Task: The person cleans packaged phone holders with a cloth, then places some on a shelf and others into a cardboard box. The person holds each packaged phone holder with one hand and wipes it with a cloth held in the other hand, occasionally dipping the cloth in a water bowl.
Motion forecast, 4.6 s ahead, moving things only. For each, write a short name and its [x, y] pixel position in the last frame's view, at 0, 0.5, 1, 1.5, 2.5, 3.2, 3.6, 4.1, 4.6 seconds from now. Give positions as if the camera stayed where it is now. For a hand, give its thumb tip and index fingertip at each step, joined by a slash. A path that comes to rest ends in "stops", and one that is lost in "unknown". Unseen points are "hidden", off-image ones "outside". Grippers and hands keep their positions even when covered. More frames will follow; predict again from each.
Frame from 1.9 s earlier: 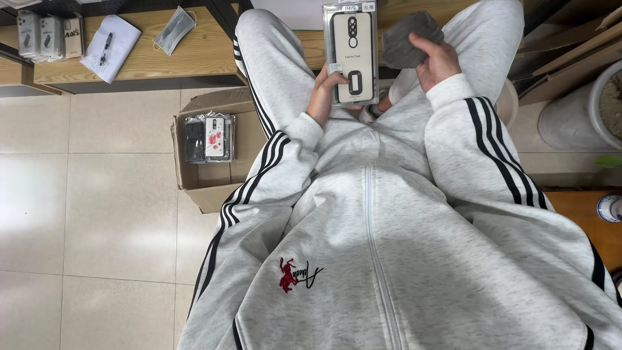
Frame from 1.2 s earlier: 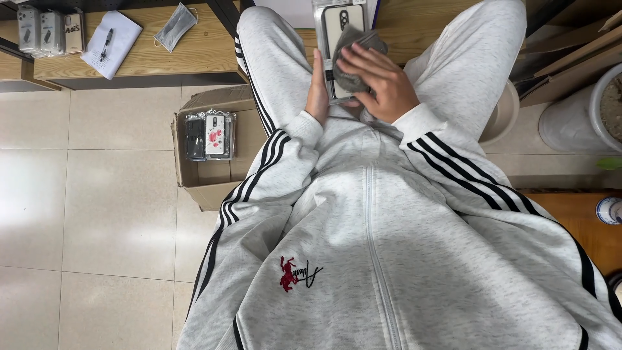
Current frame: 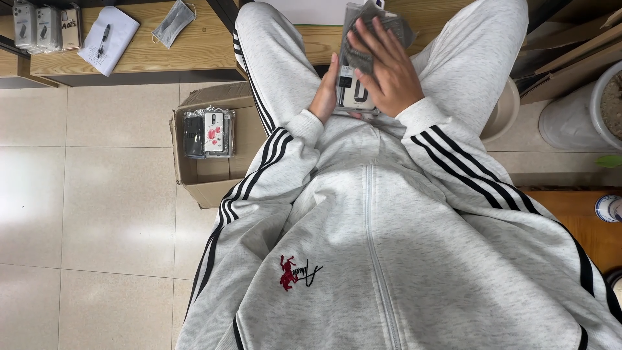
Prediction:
packaged white phone case with black trim: [361, 60] [331, 45] [355, 55] [363, 65] [318, 40] [357, 54] [362, 57] [329, 43] [331, 41]
gray cleaning cloth: [376, 37] [346, 67] [359, 60] [380, 37] [362, 48] [388, 29] [397, 27] [355, 52] [346, 73]
left hand: [335, 53]/[362, 51] [296, 52]/[324, 35] [314, 61]/[311, 48] [325, 51]/[364, 50] [316, 46]/[310, 32] [351, 61]/[355, 54] [353, 63]/[357, 53] [309, 46]/[327, 40] [308, 49]/[339, 39]
right hand: [356, 70]/[352, 35] [334, 103]/[317, 75] [340, 92]/[326, 61] [357, 64]/[351, 30] [369, 59]/[356, 38] [393, 40]/[377, 27] [399, 35]/[386, 25] [360, 67]/[350, 45] [338, 95]/[323, 70]

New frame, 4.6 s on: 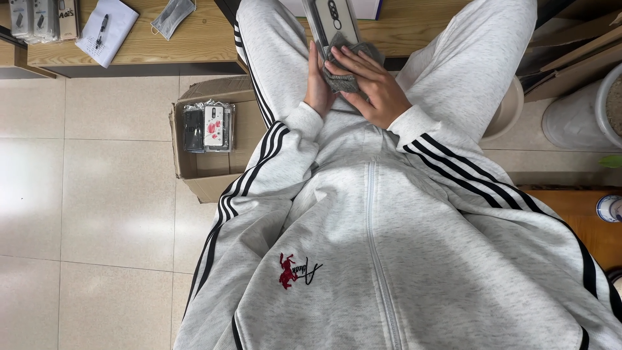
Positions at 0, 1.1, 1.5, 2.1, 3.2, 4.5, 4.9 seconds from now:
packaged white phone case with black trim: [334, 34] [348, 47] [353, 58] [350, 46] [365, 52] [361, 49] [373, 61]
gray cleaning cloth: [350, 68] [349, 69] [363, 51] [369, 44] [403, 26] [365, 48] [393, 27]
left hand: [311, 43]/[343, 33] [327, 45]/[356, 35] [349, 50]/[366, 39] [352, 50]/[350, 23] [359, 59]/[355, 26] [334, 46]/[335, 31] [357, 55]/[366, 38]
right hand: [341, 91]/[326, 65] [347, 80]/[338, 48] [362, 62]/[355, 26] [368, 56]/[364, 19] [405, 30]/[401, 5] [350, 74]/[344, 36] [386, 42]/[396, 3]

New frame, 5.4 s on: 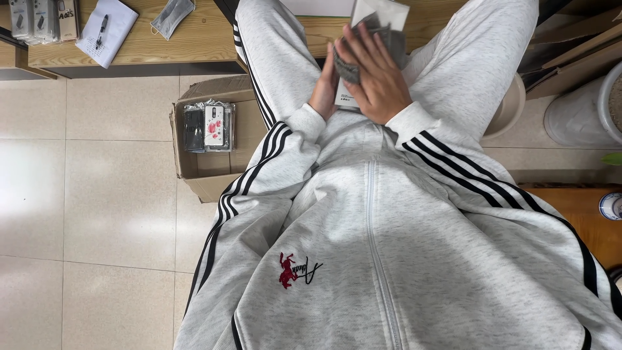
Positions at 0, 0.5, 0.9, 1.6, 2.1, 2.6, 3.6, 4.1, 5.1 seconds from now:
packaged white phone case with black trim: [369, 53] [357, 41] [374, 66] [374, 57] [339, 42] [373, 60] [348, 42] [325, 33] [369, 15]
gray cleaning cloth: [367, 49] [353, 66] [383, 37] [411, 19] [373, 45] [419, 20] [399, 47] [362, 81] [422, 25]
left hand: [328, 46]/[343, 39] [301, 41]/[343, 27] [335, 50]/[368, 41] [367, 63]/[361, 37] [334, 45]/[308, 31] [366, 64]/[359, 44] [342, 46]/[329, 36] [322, 45]/[302, 38] [322, 43]/[321, 34]
right hand: [344, 79]/[338, 41] [331, 99]/[318, 65] [358, 59]/[356, 21] [419, 22]/[415, 16] [383, 43]/[368, 32] [432, 15]/[419, 0] [405, 23]/[402, 19] [363, 84]/[354, 62] [412, 12]/[421, 14]

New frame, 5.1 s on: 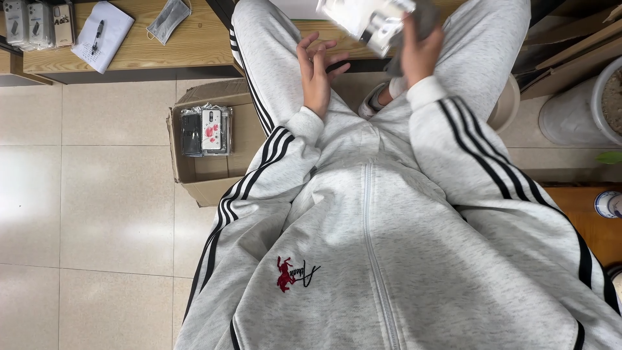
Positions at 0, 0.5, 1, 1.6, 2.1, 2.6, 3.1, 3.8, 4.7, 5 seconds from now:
packaged white phone case with black trim: [364, 17] hidden hidden outside stops
gray cleaning cloth: [418, 27] hidden hidden outside outside [375, 4] hidden hidden [377, 19] outside
red plastic stool: hidden hidden [358, 116] [358, 116] [358, 116] [358, 116] [358, 129] [346, 115] [362, 96] [362, 96]
left hand: [319, 46]/[317, 36] [323, 47]/[320, 38] [352, 70]/[359, 59] outside outside outside outside outside outside outside

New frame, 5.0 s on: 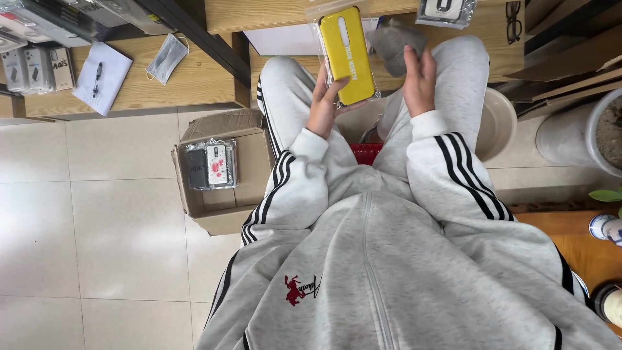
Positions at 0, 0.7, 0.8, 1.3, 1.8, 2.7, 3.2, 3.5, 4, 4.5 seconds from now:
gray cleaning cloth: [395, 45] [357, 77] [359, 72] [376, 63] [347, 89] [382, 61] [361, 67] [349, 83] [355, 82] [379, 61]
packaged yellow phone case: [347, 54] [342, 54] [346, 58] [365, 73] [333, 63] [369, 82] [349, 69] [333, 63] [337, 62] [355, 72]
left hand: [347, 80]/[334, 52] [317, 71]/[339, 63] [321, 72]/[339, 62] [344, 80]/[352, 69] [315, 71]/[339, 64] [353, 86]/[358, 75] [327, 75]/[333, 62] [313, 73]/[324, 60] [323, 74]/[323, 59] [338, 77]/[345, 62]
right hand: [408, 48]/[403, 46] [348, 105]/[336, 81] [350, 100]/[340, 74] [366, 85]/[365, 54] [345, 113]/[330, 94] [370, 82]/[371, 52] [359, 91]/[356, 63] [353, 105]/[339, 84] [360, 98]/[347, 77] [383, 82]/[375, 57]

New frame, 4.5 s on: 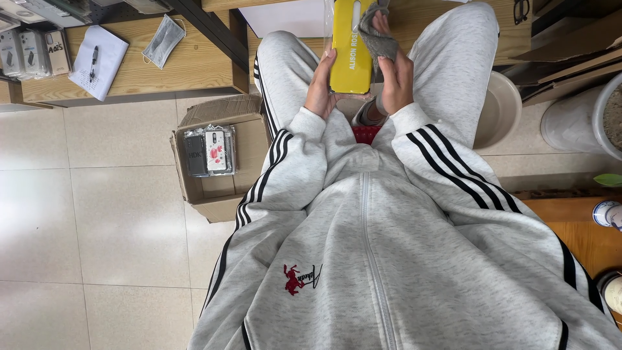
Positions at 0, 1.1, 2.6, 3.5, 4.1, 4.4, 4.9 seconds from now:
gray cleaning cloth: [377, 32] [331, 81] [394, 42] [363, 59] [361, 70] [385, 53] [345, 56]
packaged yellow phone case: [352, 45] [330, 40] [366, 63] [328, 41] [336, 47] [343, 52] [331, 49]
left hand: [335, 51]/[342, 36] [312, 56]/[325, 46] [358, 76]/[364, 50] [310, 49]/[319, 36] [329, 50]/[327, 27] [338, 55]/[318, 38] [318, 48]/[307, 38]
right hand: [381, 55]/[373, 29] [339, 96]/[321, 75] [402, 44]/[390, 38] [371, 63]/[378, 79] [371, 62]/[379, 80] [387, 50]/[383, 64] [353, 72]/[343, 49]

